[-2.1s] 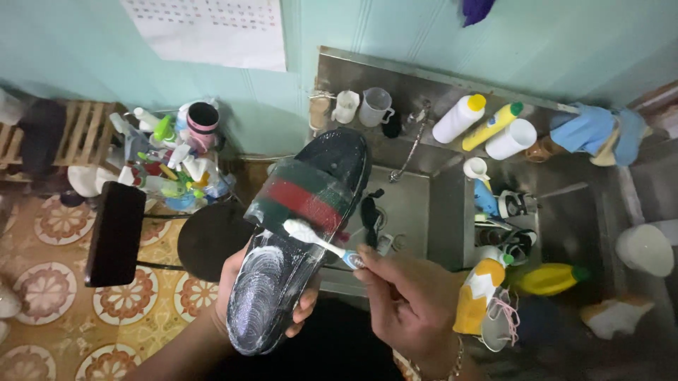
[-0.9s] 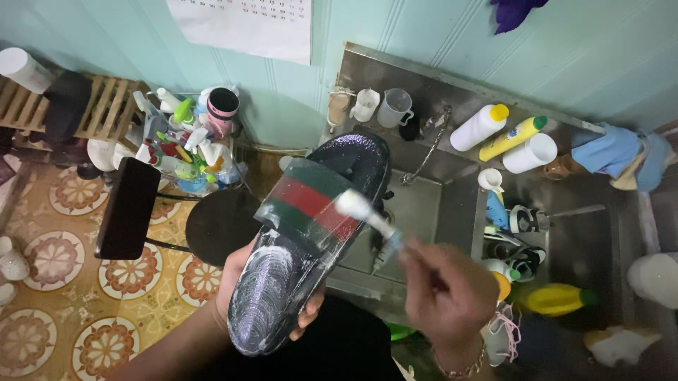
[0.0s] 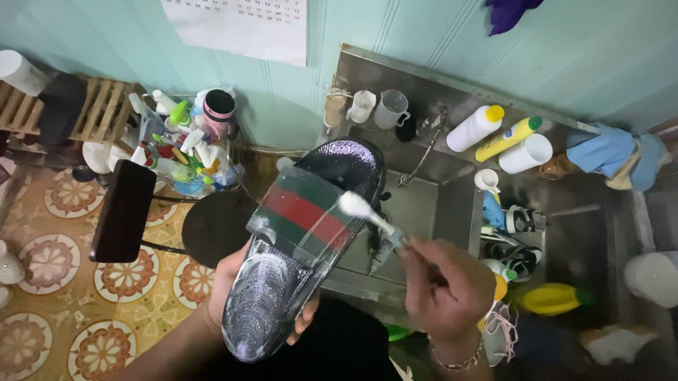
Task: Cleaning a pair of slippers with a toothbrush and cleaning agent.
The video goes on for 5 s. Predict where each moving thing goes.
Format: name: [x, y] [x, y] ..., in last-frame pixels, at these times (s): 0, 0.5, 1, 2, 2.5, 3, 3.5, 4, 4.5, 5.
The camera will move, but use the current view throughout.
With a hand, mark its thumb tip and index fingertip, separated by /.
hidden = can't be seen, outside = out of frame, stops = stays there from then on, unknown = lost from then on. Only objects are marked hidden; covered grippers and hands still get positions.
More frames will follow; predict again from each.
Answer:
black slipper with green and red strap: [302, 243] [302, 237] [298, 238] [309, 223] [327, 228] [321, 225] [329, 228] [328, 228] [335, 230] [329, 228]
white and blue toothbrush: [389, 231] [355, 268] [354, 263] [387, 238] [367, 248] [392, 226] [374, 223] [406, 218] [380, 213] [384, 208]
left hand: [259, 231]/[318, 275] [247, 228]/[316, 268] [244, 227]/[313, 272] [249, 236]/[293, 236] [276, 245]/[316, 241] [271, 245]/[310, 238] [289, 249]/[322, 243] [287, 247]/[320, 242] [302, 246]/[321, 252] [294, 243]/[318, 244]
right hand: [391, 256]/[396, 250] [388, 264]/[391, 258] [387, 258]/[391, 250] [405, 253]/[409, 246] [395, 253]/[398, 246] [403, 244]/[405, 236] [401, 232]/[403, 220] [418, 224]/[423, 211] [400, 218]/[404, 208] [398, 211]/[403, 206]

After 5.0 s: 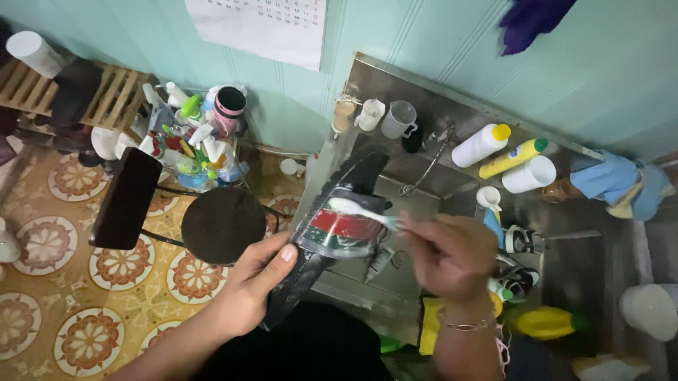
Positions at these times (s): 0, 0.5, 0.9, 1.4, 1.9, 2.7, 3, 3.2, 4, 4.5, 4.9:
black slipper with green and red strap: [328, 235] [326, 230] [337, 221] [333, 235] [304, 257] [195, 281] [183, 285] [181, 284] [178, 291] [170, 292] [256, 268]
white and blue toothbrush: [386, 220] [399, 216] [373, 234] [394, 207] [349, 239] [195, 258] [181, 253] [192, 235] [197, 262] [249, 263] [321, 274]
left hand: [292, 248]/[316, 250] [291, 249]/[319, 245] [308, 253]/[309, 222] [313, 265]/[314, 239] [272, 289]/[303, 276] [144, 320]/[197, 307] [128, 325]/[183, 306] [122, 326]/[177, 305] [106, 336]/[167, 309] [104, 313]/[193, 306] [204, 267]/[270, 287]
right hand: [400, 224]/[405, 219] [410, 222]/[412, 213] [397, 228]/[401, 220] [397, 222]/[401, 215] [368, 231]/[366, 225] [221, 243]/[213, 236] [204, 242]/[200, 234] [206, 240]/[201, 230] [218, 256]/[217, 244] [269, 262]/[267, 252] [346, 273]/[347, 265]

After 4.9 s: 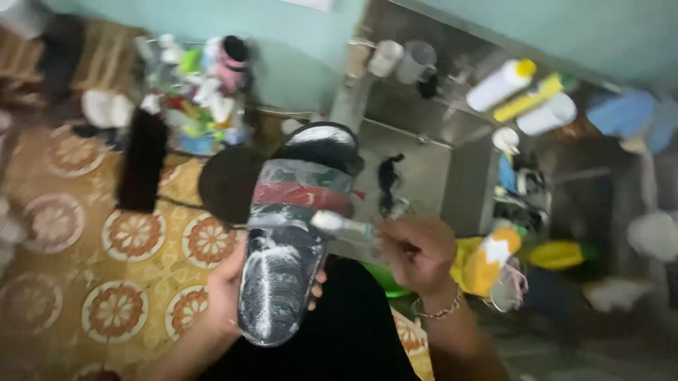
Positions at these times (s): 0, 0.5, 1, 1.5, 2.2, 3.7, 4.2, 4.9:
black slipper with green and red strap: [295, 228] [368, 195] [382, 180] [394, 171] [395, 171] [417, 159] [429, 179] [284, 161]
white and blue toothbrush: [362, 228] [464, 169] [443, 117] [463, 135] [466, 132] [534, 162] [527, 210] [386, 212]
flexible metal faucet hose: [445, 116] [445, 116] [445, 116] [455, 107] [460, 111] [448, 125] stops
left hand: [243, 231]/[310, 245] [342, 189]/[363, 204] [364, 170]/[375, 187] [383, 161]/[384, 182] [384, 159]/[390, 178] [336, 130]/[350, 138] [208, 185]/[204, 180] [302, 192]/[299, 162]
right hand: [388, 224]/[388, 216] [469, 166]/[481, 141] [451, 113]/[452, 108] [433, 145]/[442, 138] [434, 143]/[445, 143] [474, 155]/[491, 169] [468, 191]/[483, 205] [329, 213]/[345, 192]

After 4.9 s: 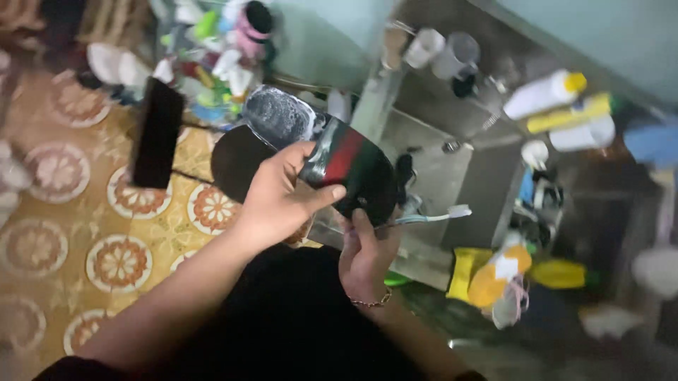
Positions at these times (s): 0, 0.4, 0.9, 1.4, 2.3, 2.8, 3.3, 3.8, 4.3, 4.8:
black slipper with green and red strap: [323, 153] [248, 224] [286, 267] [303, 276] [314, 272] [308, 272] [314, 279] [321, 279] [302, 272] [307, 262]
white and blue toothbrush: [422, 218] [381, 199] [377, 191] [383, 197] [383, 222] [381, 217] [394, 205] [380, 242] [393, 195] [397, 224]
left hand: [341, 191]/[341, 157] [285, 253]/[274, 206] [332, 303]/[325, 255] [350, 317]/[344, 260] [362, 323]/[356, 252] [361, 325]/[356, 254] [366, 331]/[358, 255] [370, 331]/[364, 257] [367, 325]/[350, 253] [368, 314]/[342, 240]
right hand: [362, 212]/[379, 191] [389, 208]/[373, 211] [384, 178]/[376, 175] [388, 184]/[388, 180] [387, 204]/[390, 194] [388, 183]/[393, 178] [393, 199]/[395, 187] [383, 207]/[387, 200] [397, 184]/[399, 181] [403, 212]/[411, 203]

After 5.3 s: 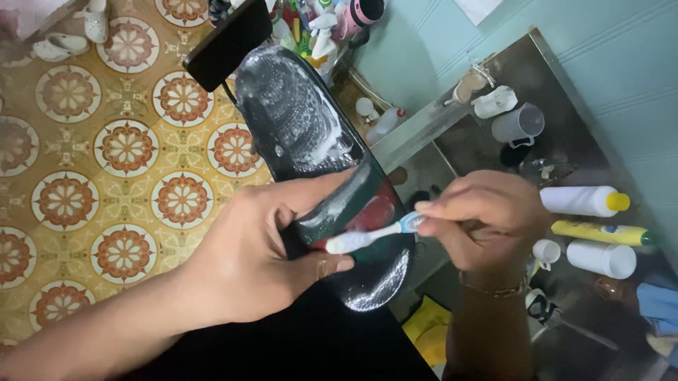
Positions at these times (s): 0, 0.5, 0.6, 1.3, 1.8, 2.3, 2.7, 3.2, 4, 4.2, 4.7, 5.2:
black slipper with green and red strap: [331, 182] [329, 186] [334, 188] [331, 209] [329, 209] [326, 206] [329, 198] [322, 210] [323, 240] [323, 240] [327, 241] [330, 245]
white and blue toothbrush: [400, 226] [429, 187] [400, 229] [422, 228] [401, 266] [411, 250] [395, 271] [406, 254] [402, 235] [399, 270] [384, 274] [410, 244]
left hand: [348, 265]/[369, 178] [344, 274]/[365, 184] [344, 275]/[365, 188] [312, 306]/[340, 226] [304, 302]/[329, 230] [305, 293]/[330, 222] [304, 287]/[331, 217] [303, 291]/[328, 221] [288, 316]/[325, 247] [289, 318]/[328, 248] [288, 322]/[330, 252] [291, 324]/[334, 257]
right hand: [435, 188]/[446, 198] [451, 177]/[459, 186] [435, 190]/[447, 198] [435, 224]/[446, 217] [429, 235]/[434, 237] [436, 227]/[440, 231] [423, 247]/[426, 249] [430, 231]/[432, 237] [412, 243]/[417, 248] [408, 253]/[412, 252] [411, 250]/[416, 250] [421, 251]/[424, 255]

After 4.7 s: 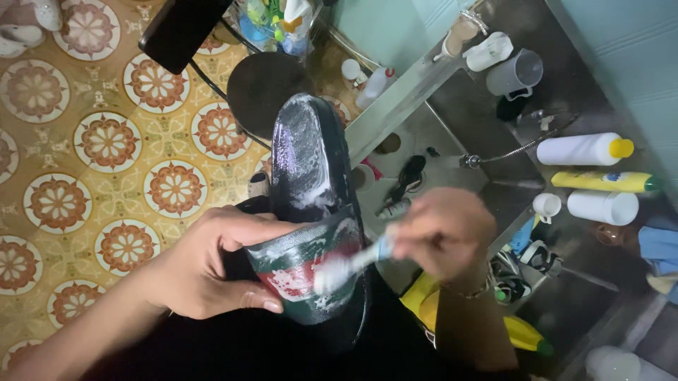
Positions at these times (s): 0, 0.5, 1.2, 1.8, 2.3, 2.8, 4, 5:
black slipper with green and red strap: [311, 226] [315, 230] [319, 228] [324, 200] [408, 163] [427, 167] [523, 169] [540, 185]
white and blue toothbrush: [376, 252] [400, 219] [389, 237] [453, 206] [524, 231] [526, 189] [525, 228] [582, 251]
flexible metal faucet hose: [513, 151] [513, 151] [513, 151] [513, 151] [513, 151] [626, 150] [533, 163] [533, 163]
left hand: [280, 315]/[315, 238] [282, 316]/[320, 243] [281, 318]/[319, 245] [289, 281]/[324, 212] [399, 210]/[423, 174] [434, 197]/[439, 171] [500, 204]/[526, 179] [568, 192]/[578, 197]
right hand: [402, 224]/[408, 224] [412, 225]/[416, 229] [413, 219]/[417, 226] [462, 212]/[449, 219] [485, 215]/[494, 213] [493, 171]/[498, 182] [509, 241]/[494, 220] [561, 268]/[538, 215]

